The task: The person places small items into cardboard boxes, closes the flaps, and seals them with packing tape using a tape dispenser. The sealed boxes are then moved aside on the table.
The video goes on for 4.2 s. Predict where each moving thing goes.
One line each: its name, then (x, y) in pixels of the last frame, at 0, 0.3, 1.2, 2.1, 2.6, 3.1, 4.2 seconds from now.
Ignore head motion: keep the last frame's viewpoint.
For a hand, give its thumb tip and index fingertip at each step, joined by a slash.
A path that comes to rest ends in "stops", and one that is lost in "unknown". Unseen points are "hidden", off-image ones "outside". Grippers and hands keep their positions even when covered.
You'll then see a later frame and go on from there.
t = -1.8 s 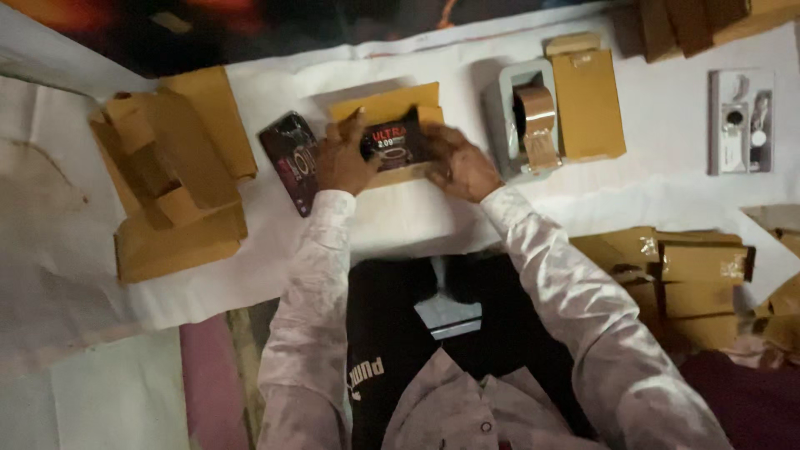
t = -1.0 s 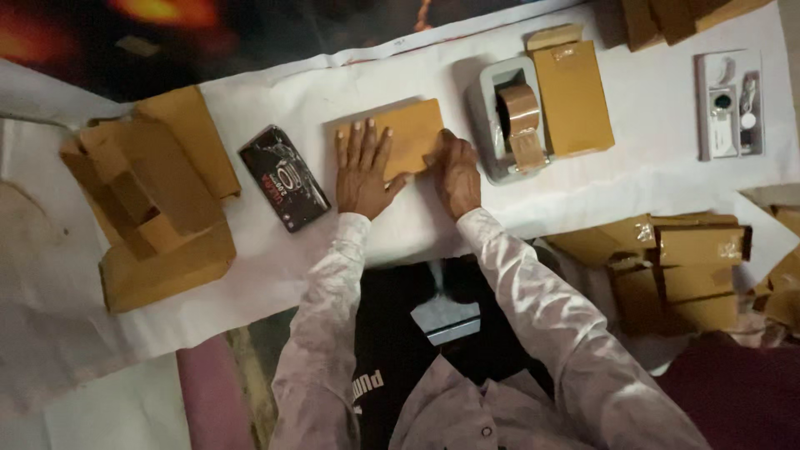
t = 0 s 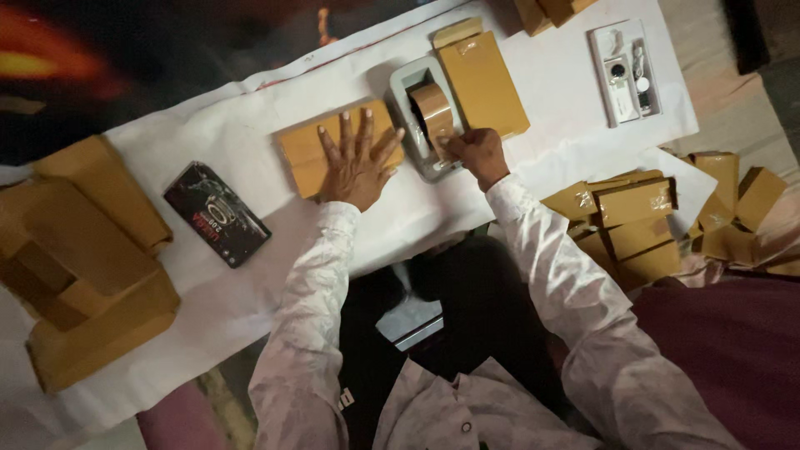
brown cardboard box: (340, 149) (335, 143) (334, 144) (336, 153) (351, 155) (354, 162) (359, 151)
strip of brown tape: hidden hidden (450, 164) (361, 146) (344, 154) (358, 154) hidden
left hand: (395, 170)/(398, 126) (396, 164)/(407, 128) (393, 160)/(405, 123) (369, 177)/(305, 147) (369, 187)/(319, 162) (348, 204)/(302, 167) (343, 189)/(301, 166)
right hand: (444, 141)/(457, 154) (448, 130)/(447, 137) (455, 172)/(456, 181) (369, 146)/(379, 98) (350, 167)/(380, 107) (369, 155)/(332, 102) (339, 199)/(330, 151)

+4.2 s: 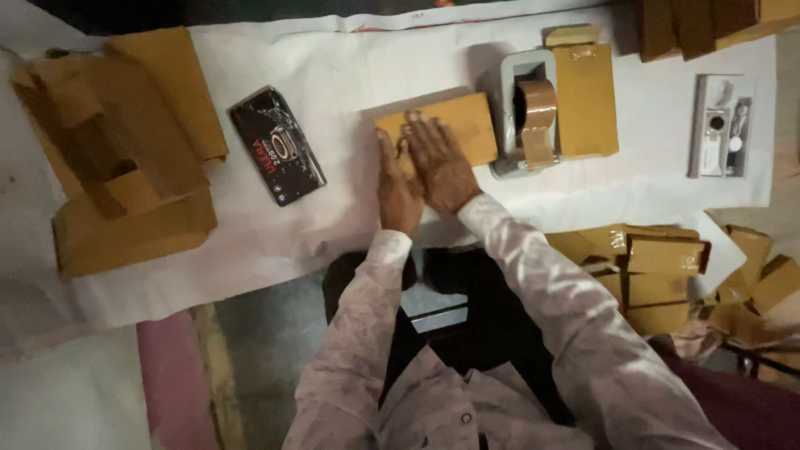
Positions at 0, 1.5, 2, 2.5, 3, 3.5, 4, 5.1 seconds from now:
brown cardboard box: (436, 136) (420, 158) (414, 165) (414, 157) (434, 171) (421, 172) (424, 176) (406, 139)
left hand: (409, 170)/(377, 135) (388, 138)/(374, 151) (388, 178)/(380, 191) (370, 186)/(383, 189) (397, 175)/(396, 182) (403, 183)/(364, 178) (416, 166)/(397, 158) (390, 116)/(366, 95)
right hand: (399, 178)/(405, 128) (406, 106)/(428, 79) (403, 175)/(428, 138) (394, 190)/(400, 144) (436, 235)/(431, 192) (434, 118)/(449, 117) (443, 152)/(469, 123) (429, 160)/(432, 130)

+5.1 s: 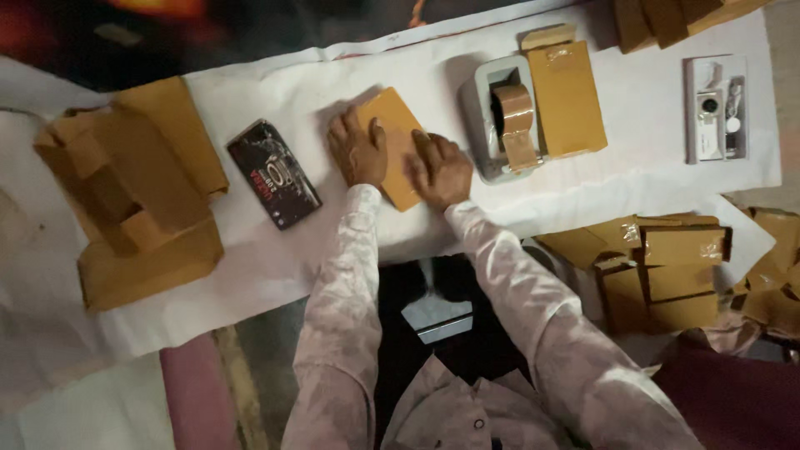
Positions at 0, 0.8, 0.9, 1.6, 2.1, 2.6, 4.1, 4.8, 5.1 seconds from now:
brown cardboard box: (394, 148) (377, 145) (380, 124) (402, 152) (394, 148) (397, 156) (399, 176) outside outside
left hand: (377, 127)/(352, 110) (322, 162)/(316, 155) (308, 169)/(313, 157) (352, 148)/(340, 130) (345, 146)/(338, 130) (356, 130)/(351, 129) (415, 228)/(378, 179) (419, 215)/(378, 186) (418, 217)/(379, 188)
right hand: (417, 165)/(418, 136) (446, 113)/(436, 99) (452, 132)/(446, 126) (360, 160)/(372, 120) (376, 126)/(392, 101) (402, 130)/(422, 121) (411, 193)/(436, 165) (747, 36)/(779, 5) outside

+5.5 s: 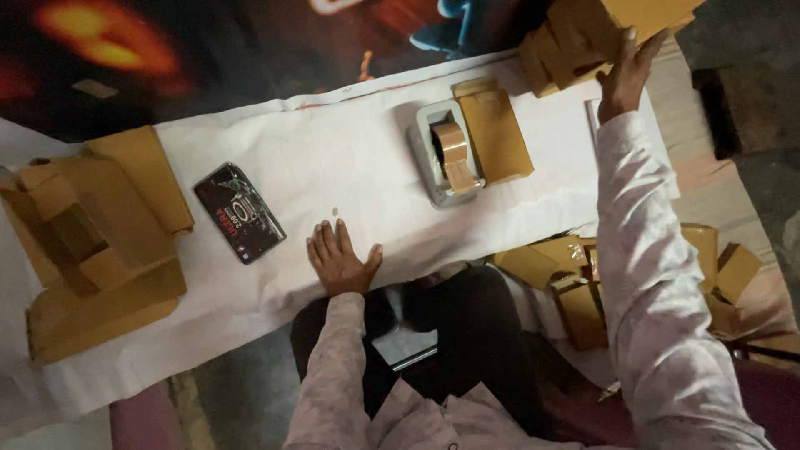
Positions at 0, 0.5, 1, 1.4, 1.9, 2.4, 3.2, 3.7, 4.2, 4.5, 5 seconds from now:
brown cardboard box: (644, 15) (643, 30) (644, 44) stops
brown cardboard box: (95, 225) (95, 225) (95, 225) (95, 225) (95, 225) (195, 136) (372, 169) (369, 170) (366, 172) (371, 168) (372, 165)
left hand: (378, 246)/(338, 221) (378, 246)/(337, 223) (376, 245)/(334, 221) (376, 248)/(334, 224) (209, 245)/(153, 255) (207, 213)/(203, 200) (364, 207)/(352, 193) (369, 200)/(341, 154) (304, 181)/(272, 168) (277, 222)/(209, 232) (305, 237)/(266, 212)
right hand: (636, 34)/(669, 28) (673, 41)/(675, 31) (500, 181)/(531, 155) (490, 170)/(525, 133) (479, 177)/(520, 136) (493, 175)/(529, 136) (453, 175)/(461, 144) (388, 202)/(393, 155) (416, 162)/(409, 134) (397, 162)/(384, 134) (399, 165)/(387, 131)

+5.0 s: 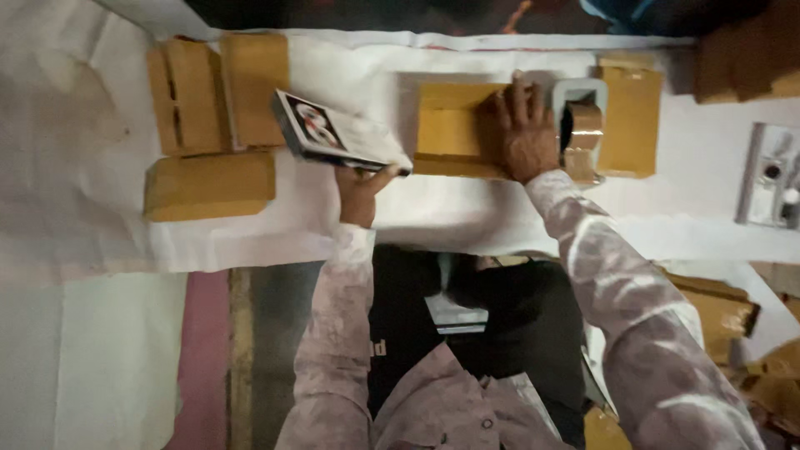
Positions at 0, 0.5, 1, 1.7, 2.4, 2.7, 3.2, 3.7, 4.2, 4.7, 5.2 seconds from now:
black ULTRA product box: (340, 134) (459, 137) (457, 139) (448, 136) (456, 141) (458, 136) hidden hidden hidden hidden hidden
brown cardboard box: (472, 130) (452, 147) (451, 140) (445, 136) (455, 141) (453, 144) (464, 139) (459, 142) (465, 141) (458, 142) (459, 138)
left hand: (393, 176)/(365, 143) (430, 164)/(439, 109) (439, 145)/(434, 115) (422, 153)/(412, 120) (484, 181)/(446, 146) (465, 153)/(421, 106) (461, 162)/(461, 115) (472, 187)/(490, 126) (493, 179)/(501, 132) (497, 178)/(519, 136) (497, 175)/(517, 135)
right hand: (504, 134)/(503, 95) (508, 133)/(505, 105) (514, 153)/(510, 107) (509, 136)/(511, 113) (483, 183)/(478, 160) (494, 161)/(507, 150) (499, 156)/(525, 144) (502, 153)/(515, 131) (594, 181)/(593, 179) (579, 175)/(576, 181) (596, 189)/(594, 194)

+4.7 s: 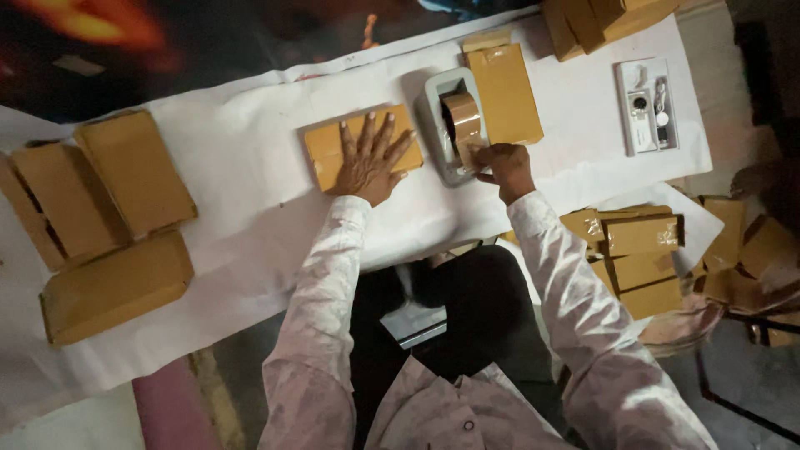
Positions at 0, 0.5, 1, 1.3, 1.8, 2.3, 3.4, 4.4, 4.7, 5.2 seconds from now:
grey tape dispenser with brown tape: (454, 126) (454, 126) (451, 126) (442, 107) stops
strip of brown tape: hidden hidden hidden (466, 143) (459, 154) (463, 148) (416, 190) (371, 133) hidden hidden
left hand: (407, 174)/(413, 129) (406, 171)/(411, 128) (406, 172)/(412, 127) (405, 171)/(410, 127) (406, 175)/(396, 121) (405, 174)/(395, 122) (388, 176)/(337, 126) (369, 181)/(341, 131) (346, 162)/(329, 130) (363, 176)/(324, 134)
right hand: (480, 150)/(480, 156) (497, 160)/(498, 164) (489, 152)/(478, 154) (480, 148)/(474, 149) (468, 161)/(473, 172) (469, 167)/(472, 170) (419, 188)/(425, 166) (379, 154)/(413, 126) (346, 164)/(347, 132) (344, 163)/(363, 116)

